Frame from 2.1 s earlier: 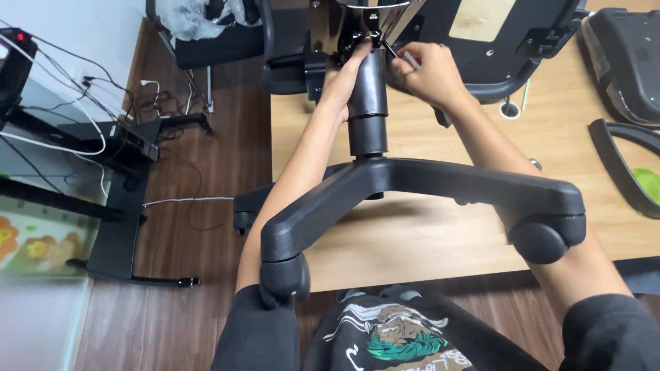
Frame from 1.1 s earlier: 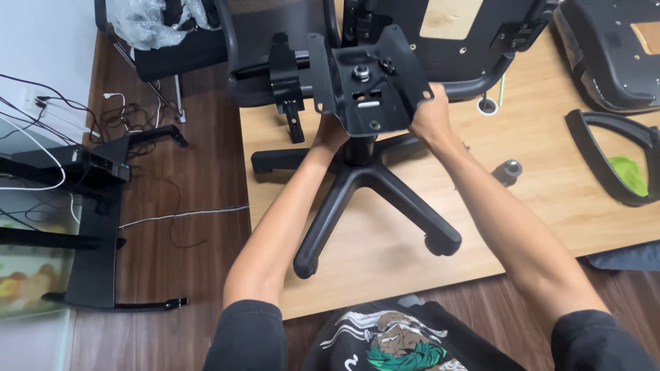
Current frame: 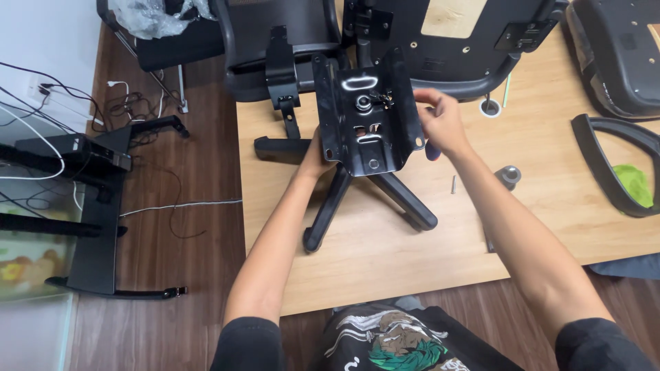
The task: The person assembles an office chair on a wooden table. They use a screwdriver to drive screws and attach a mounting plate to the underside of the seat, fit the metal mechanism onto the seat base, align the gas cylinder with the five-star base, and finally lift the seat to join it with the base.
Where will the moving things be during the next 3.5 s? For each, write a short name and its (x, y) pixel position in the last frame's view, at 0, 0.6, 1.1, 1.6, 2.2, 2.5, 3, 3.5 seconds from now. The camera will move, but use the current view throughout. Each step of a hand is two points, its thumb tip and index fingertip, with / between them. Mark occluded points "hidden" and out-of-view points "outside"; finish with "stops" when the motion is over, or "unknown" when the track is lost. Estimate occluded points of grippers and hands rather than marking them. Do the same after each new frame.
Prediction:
screwdriver with orange and blue handle: (431, 142) (457, 119) (487, 163) (461, 246) (473, 246) (470, 219) stops
black chair seat with armrests: (452, 21) (452, 21) (452, 21) (452, 21) (452, 21) (452, 21) (503, 3) (490, 2)
left hand: (347, 148)/(335, 117) (381, 97)/(385, 82) (481, 177)/(469, 147) (461, 236)/(452, 232) (453, 226)/(450, 221) (452, 159)/(451, 146) (439, 23)/outside (391, 21)/outside
right hand: (409, 107)/(407, 97) (444, 43)/(431, 42) (487, 133)/(469, 136) (450, 220)/(454, 216) (456, 220)/(455, 218) (470, 158)/(464, 154) (496, 31)/(518, 15) (495, 25)/(505, 6)

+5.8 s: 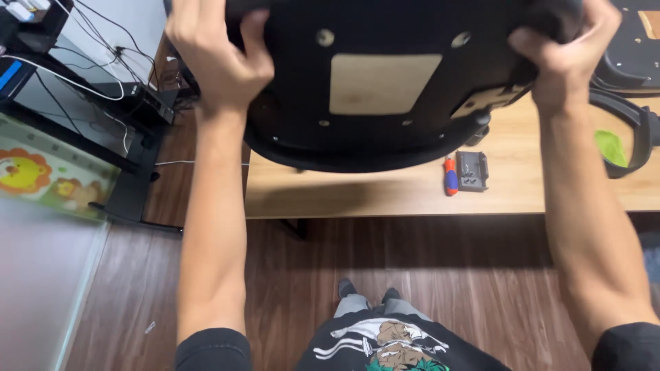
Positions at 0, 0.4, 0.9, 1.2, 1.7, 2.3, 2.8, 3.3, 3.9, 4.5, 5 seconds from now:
five-star chair base with gas cylinder and metal mechanism: outside outside outside outside outside (352, 25) outside outside outside outside outside
black chair seat with armrests: (382, 80) (358, 91) (347, 105) (347, 115) (343, 107) (362, 105) stops
left hand: (261, 2)/outside (270, 49)/(252, 20) (269, 66)/(256, 43) (271, 76)/(260, 53) (293, 84)/(280, 42) (333, 15)/(334, 22) outside outside outside outside outside
right hand: (518, 39)/(534, 13) (454, 63)/(460, 43) (432, 76)/(435, 57) (428, 81)/(431, 61) (459, 7)/(430, 14) (379, 12)/(376, 12) outside outside outside outside outside

